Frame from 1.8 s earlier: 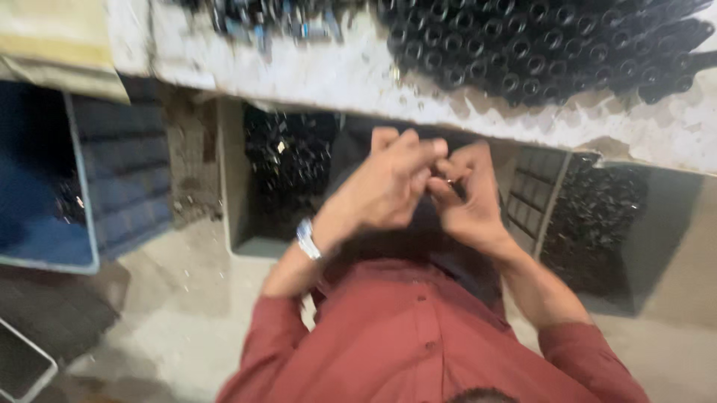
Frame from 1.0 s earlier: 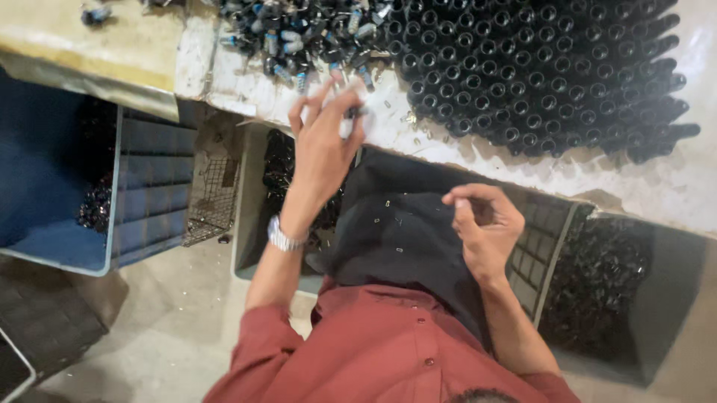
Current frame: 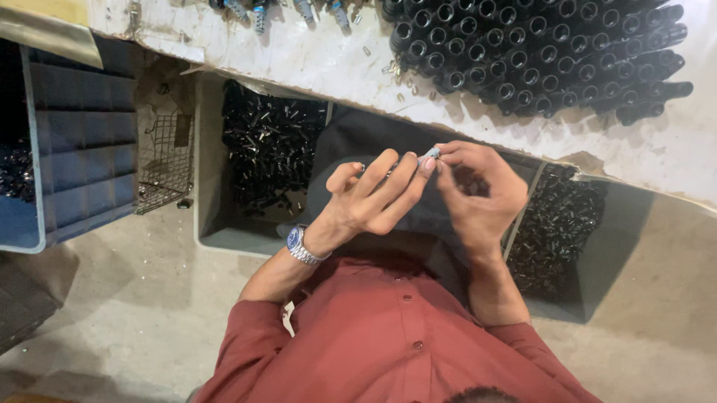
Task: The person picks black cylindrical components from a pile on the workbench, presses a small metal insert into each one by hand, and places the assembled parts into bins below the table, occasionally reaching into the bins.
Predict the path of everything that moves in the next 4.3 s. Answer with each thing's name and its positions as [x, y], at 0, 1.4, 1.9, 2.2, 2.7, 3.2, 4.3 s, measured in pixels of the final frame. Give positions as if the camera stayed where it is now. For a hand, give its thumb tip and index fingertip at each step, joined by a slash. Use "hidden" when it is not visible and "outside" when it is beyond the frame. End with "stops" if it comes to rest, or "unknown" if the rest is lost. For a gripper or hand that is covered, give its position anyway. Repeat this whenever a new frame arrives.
grey and blue insert: [430, 156] [432, 177] hidden hidden hidden hidden hidden
grey and blue insert: hidden hidden hidden outside [406, 150] [425, 171] [408, 174]
left hand: [414, 168]/[426, 164] [403, 170]/[421, 154] [313, 77]/[332, 60] [329, 40]/[347, 20] [398, 142]/[413, 136] [409, 172]/[407, 168] [400, 170]/[425, 133]
right hand: [442, 164]/[450, 158] [413, 164]/[423, 155] [418, 140]/[429, 107] [449, 151]/[453, 146] [425, 144]/[434, 137] [433, 169]/[432, 153] [417, 160]/[420, 153]

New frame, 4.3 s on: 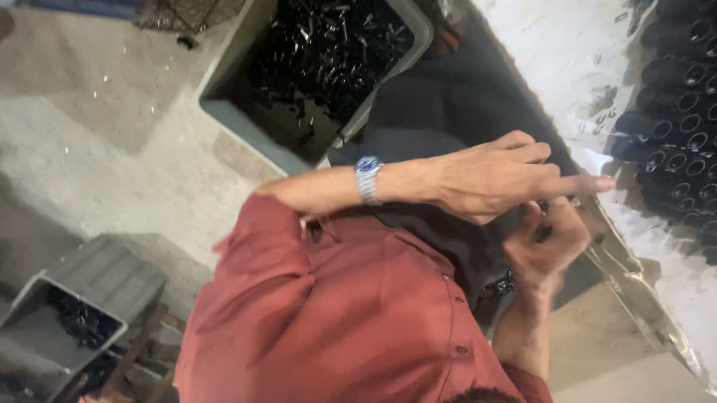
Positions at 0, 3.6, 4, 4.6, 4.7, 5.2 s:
handful of small black and metal parts: hidden hidden hidden [375, 24] outside hidden
right hand: [540, 201]/[551, 198] [446, 79]/[445, 77] [448, 81]/[446, 77] [462, 163]/[457, 146] [477, 172]/[473, 154] [564, 188]/[584, 171]

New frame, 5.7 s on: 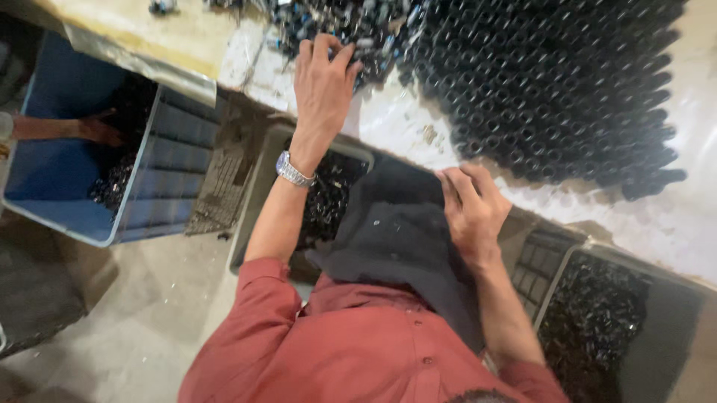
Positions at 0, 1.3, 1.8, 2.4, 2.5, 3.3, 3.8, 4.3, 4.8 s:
grey and blue insert: [335, 54] [455, 198] [472, 213] [473, 210] [468, 215] hidden hidden hidden hidden
grey and blue insert: hidden hidden hidden hidden hidden hidden [358, 97] [433, 201] [448, 208]
left hand: [355, 70]/[351, 52] [439, 210]/[446, 195] [448, 223]/[451, 194] [435, 197]/[460, 176] [432, 203]/[462, 176] [329, 185]/[347, 168] [363, 109]/[356, 93] [425, 199]/[430, 201] [444, 214]/[443, 213]
right hand: [441, 174]/[447, 168] [459, 207]/[468, 203] [479, 212]/[481, 204] [487, 219]/[483, 213] [478, 223]/[478, 217] [424, 199]/[441, 164] [467, 192]/[473, 188] [450, 212]/[461, 205] [456, 219]/[463, 213]

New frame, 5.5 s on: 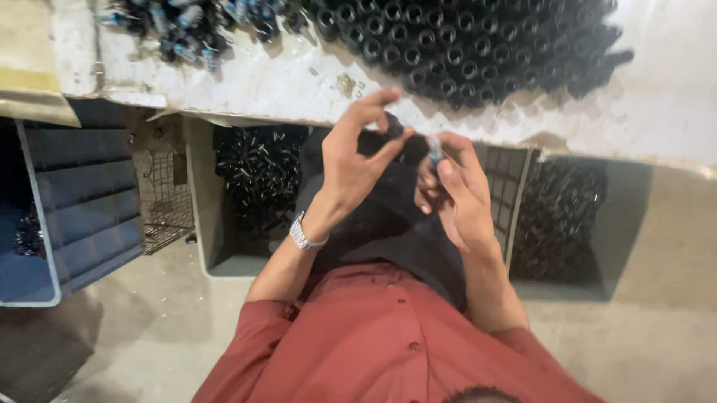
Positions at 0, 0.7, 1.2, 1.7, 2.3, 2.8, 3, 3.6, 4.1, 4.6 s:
grey and blue insert: [435, 154] [356, 208] hidden hidden hidden hidden hidden hidden hidden hidden
black cylindrical sleeve: [391, 127] [334, 209] hidden hidden hidden hidden hidden hidden hidden hidden
grey and blue insert: hidden hidden hidden [245, 22] [376, 165] [388, 167] [386, 179] [405, 146] [371, 169] hidden
black cylindrical sleeve: hidden hidden hidden hidden hidden hidden hidden [348, 118] [348, 171] hidden
left hand: [404, 135]/[386, 129] [325, 194]/[332, 172] [272, 80]/[268, 43] [282, 45]/[263, 36] [367, 173]/[374, 166] [383, 185]/[382, 165] [372, 189]/[374, 175] [362, 117]/[340, 113] [355, 164]/[347, 137] [359, 183]/[375, 150]
right hand: [449, 165]/[438, 149] [371, 209]/[362, 187] [356, 144]/[358, 107] [382, 144]/[386, 132] [387, 164]/[394, 158] [400, 173]/[403, 156] [393, 177]/[391, 156] [418, 155]/[409, 141] [383, 173]/[399, 181] [368, 174]/[383, 175]

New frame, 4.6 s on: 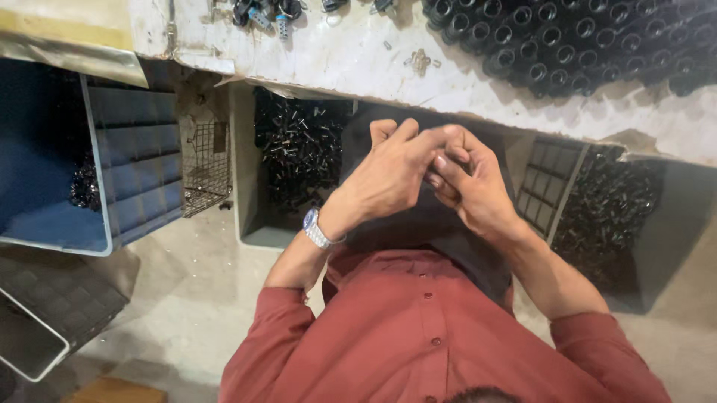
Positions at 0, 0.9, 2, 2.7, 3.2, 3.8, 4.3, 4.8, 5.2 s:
grey and blue insert: hidden [338, 15] [438, 131] [504, 120] [456, 146] hidden hidden hidden hidden
black cylindrical sleeve: hidden hidden hidden outside [438, 136] hidden hidden hidden hidden
grey and blue insert: hidden hidden hidden hidden hidden hidden [366, 28] [410, 99] [467, 132]
left hand: [422, 167]/[446, 134] [340, 17]/outside [430, 133]/[426, 120] outside [418, 150]/[454, 92] [318, 130]/[326, 108] [375, 46]/[356, 39] [422, 95]/[417, 78] [447, 146]/[452, 130]
right hand: [435, 159]/[450, 161] [488, 123]/[487, 113] [476, 113]/[474, 92] [511, 131]/[493, 102] [468, 157]/[470, 144] [446, 137]/[459, 98] [460, 124]/[465, 90] [486, 131]/[495, 124] [475, 139]/[485, 132]

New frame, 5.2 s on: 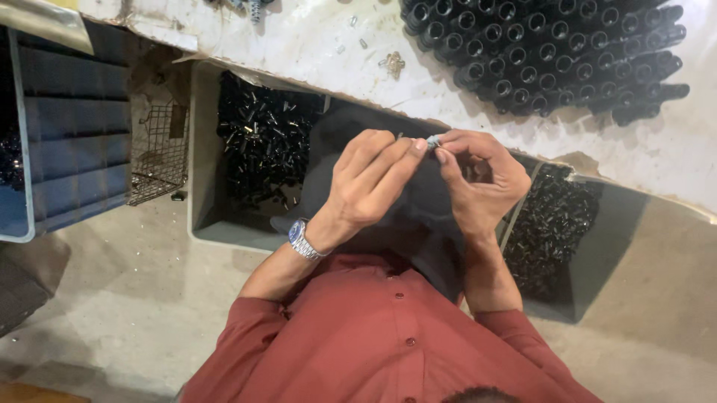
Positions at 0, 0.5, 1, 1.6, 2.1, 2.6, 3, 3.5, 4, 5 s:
grey and blue insert: [431, 142] [458, 148] [456, 146] [413, 159] hidden hidden hidden hidden hidden hidden
black cylindrical sleeve: hidden hidden [404, 66] [379, 162] hidden hidden hidden hidden hidden hidden
grey and blue insert: hidden hidden hidden hidden hidden outside [352, 57] [392, 121] [404, 132] [441, 144]
left hand: [412, 154]/[418, 139] [425, 128]/[418, 109] [419, 85]/[399, 68] [380, 159]/[389, 143] [335, 18]/outside [302, 16]/outside [359, 68]/[356, 37] [371, 117]/[378, 117] [386, 135]/[386, 134] [391, 20]/[364, 16]
right hand: [438, 150]/[449, 144] [461, 150]/[462, 138] [463, 159]/[462, 132] [392, 171]/[400, 154] [413, 87]/[418, 75] [405, 89]/[408, 70] [430, 107]/[425, 92] [408, 138]/[418, 130] [422, 154]/[434, 147] [451, 158]/[448, 136]

